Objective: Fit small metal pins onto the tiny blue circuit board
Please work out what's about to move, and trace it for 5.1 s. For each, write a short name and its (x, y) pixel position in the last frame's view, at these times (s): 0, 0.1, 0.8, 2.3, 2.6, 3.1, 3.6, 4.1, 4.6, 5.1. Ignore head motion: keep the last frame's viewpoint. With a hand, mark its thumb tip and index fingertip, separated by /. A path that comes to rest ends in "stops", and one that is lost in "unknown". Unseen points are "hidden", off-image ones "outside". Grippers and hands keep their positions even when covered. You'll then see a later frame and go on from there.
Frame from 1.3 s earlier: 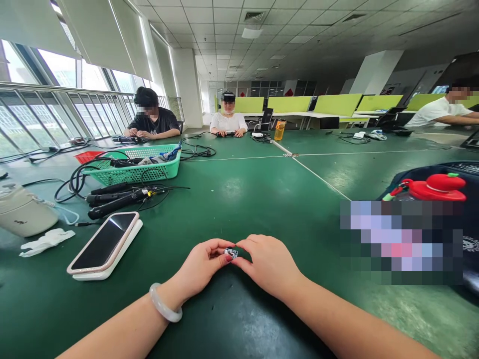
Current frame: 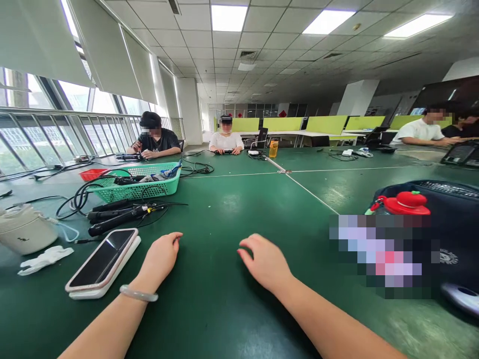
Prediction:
tiny blue circuit board: hidden hidden hidden hidden (204, 247) (213, 260) (207, 254) (208, 256) stops
left hand: (177, 239)/(182, 235) (171, 240)/(176, 236) (162, 244)/(166, 243) (196, 239)/(204, 237) (205, 245)/(215, 241) (216, 250)/(222, 246) (211, 243)/(215, 243) (212, 246)/(217, 249) (213, 251)/(217, 250) (215, 255)/(218, 250)
right hand: (245, 246)/(246, 243) (271, 224)/(279, 204) (328, 202)/(355, 184) (286, 273)/(276, 249) (233, 280)/(232, 265) (222, 284)/(219, 264) (219, 287)/(207, 271) (224, 277)/(215, 281) (226, 273)/(218, 275) (231, 271)/(220, 265)

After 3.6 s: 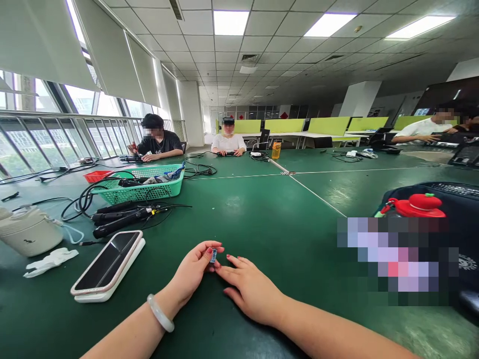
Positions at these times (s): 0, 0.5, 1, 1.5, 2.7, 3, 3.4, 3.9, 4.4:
tiny blue circuit board: (213, 257) (214, 260) (214, 262) (216, 261) (185, 228) (220, 255) (223, 262) (226, 265) (232, 267)
left hand: (217, 247)/(222, 246) (218, 250)/(224, 252) (220, 254)/(223, 254) (221, 259)/(224, 254) (187, 230)/(188, 225) (220, 256)/(225, 253) (224, 263)/(228, 264) (229, 265)/(230, 260) (234, 271)/(238, 258)
right hand: (226, 292)/(213, 275) (231, 282)/(222, 286) (233, 278)/(224, 279) (238, 275)/(227, 269) (303, 216)/(304, 217) (262, 276)/(249, 262) (233, 291)/(229, 282) (237, 281)/(232, 284) (240, 264)/(239, 271)

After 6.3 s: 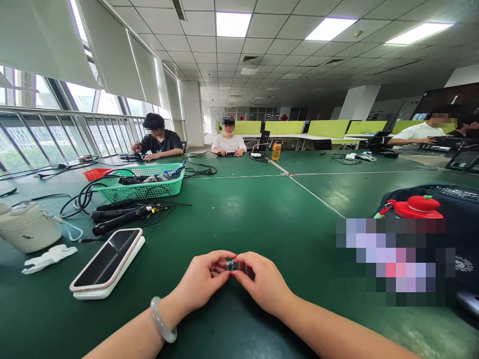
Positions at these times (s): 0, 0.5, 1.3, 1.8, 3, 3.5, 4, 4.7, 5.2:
tiny blue circuit board: (232, 265) (231, 267) (232, 269) (231, 269) (231, 268) (229, 269) (229, 265) (232, 278) (231, 276)
left hand: (230, 273)/(236, 259) (231, 276)/(238, 260) (232, 275)/(238, 263) (232, 276)/(235, 265) (232, 275)/(236, 263) (228, 273)/(234, 261) (228, 272)/(233, 258) (228, 285)/(240, 269) (227, 284)/(241, 269)
right hand: (235, 272)/(233, 268) (237, 269)/(233, 269) (237, 268)/(235, 271) (237, 268)/(235, 271) (239, 265)/(236, 269) (262, 251)/(253, 255) (352, 242)/(330, 267) (238, 282)/(237, 285) (238, 281)/(236, 283)

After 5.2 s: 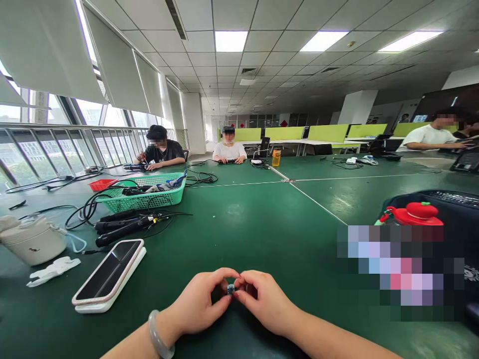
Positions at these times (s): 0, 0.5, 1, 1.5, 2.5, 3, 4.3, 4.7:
tiny blue circuit board: (231, 288) (231, 289) (228, 291) (178, 235) (224, 269) (224, 273) (229, 285) (230, 291)
small metal pin: hidden hidden hidden (226, 287) hidden hidden (235, 281) hidden
left hand: (227, 296)/(240, 280) (227, 297)/(241, 280) (225, 300)/(240, 283) (182, 239)/(174, 223) (225, 271)/(228, 266) (226, 277)/(227, 272) (233, 298)/(232, 286) (235, 302)/(234, 290)
right hand: (237, 293)/(236, 296) (240, 291)/(233, 295) (242, 293)/(233, 297) (242, 295)/(233, 301) (234, 296)/(235, 299) (237, 296)/(238, 297) (241, 279)/(238, 287) (238, 284)/(234, 290)

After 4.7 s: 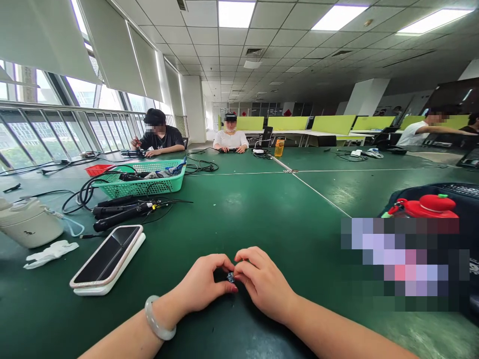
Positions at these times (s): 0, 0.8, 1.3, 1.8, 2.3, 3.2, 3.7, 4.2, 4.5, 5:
tiny blue circuit board: (231, 277) (223, 258) (229, 267) (228, 267) (226, 263) (229, 268) stops
left hand: (236, 288)/(235, 277) (225, 265)/(225, 257) (232, 278)/(232, 268) (232, 277)/(228, 266) (233, 272)/(227, 264) (232, 278)/(228, 267) stops
right hand: (239, 271)/(235, 277) (230, 285)/(229, 285) (238, 265)/(238, 268) (239, 271)/(235, 271) (244, 282)/(242, 271) (245, 278)/(240, 278) (246, 275)/(246, 281) (248, 274)/(247, 280) (245, 270)/(244, 274) (240, 280)/(240, 284)

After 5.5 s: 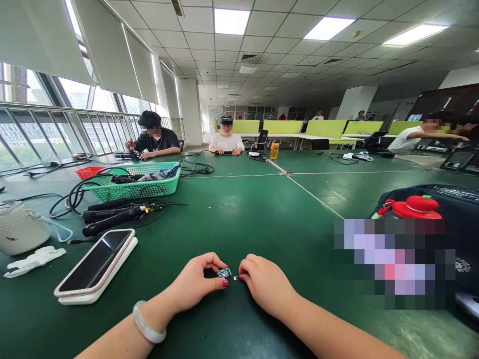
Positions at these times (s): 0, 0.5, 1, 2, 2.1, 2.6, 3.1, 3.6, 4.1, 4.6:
small white-tipped metal pin: (236, 278) (236, 277) (234, 266) hidden hidden hidden hidden hidden hidden hidden
left hand: (228, 283)/(226, 272) (227, 283)/(227, 272) (229, 283)/(228, 275) (228, 282)/(228, 274) (227, 279)/(228, 270) (228, 276)/(232, 266) (225, 279)/(235, 265) (230, 278)/(237, 267) (226, 272)/(230, 262) (168, 245)/(178, 242)
right hand: (244, 274)/(243, 279) (247, 271)/(244, 278) (246, 263)/(242, 269) (235, 272)/(233, 275) (235, 272)/(232, 270) (231, 277)/(233, 276) (227, 281)/(231, 278) (224, 285)/(229, 283) (226, 282)/(231, 280) (246, 263)/(244, 273)

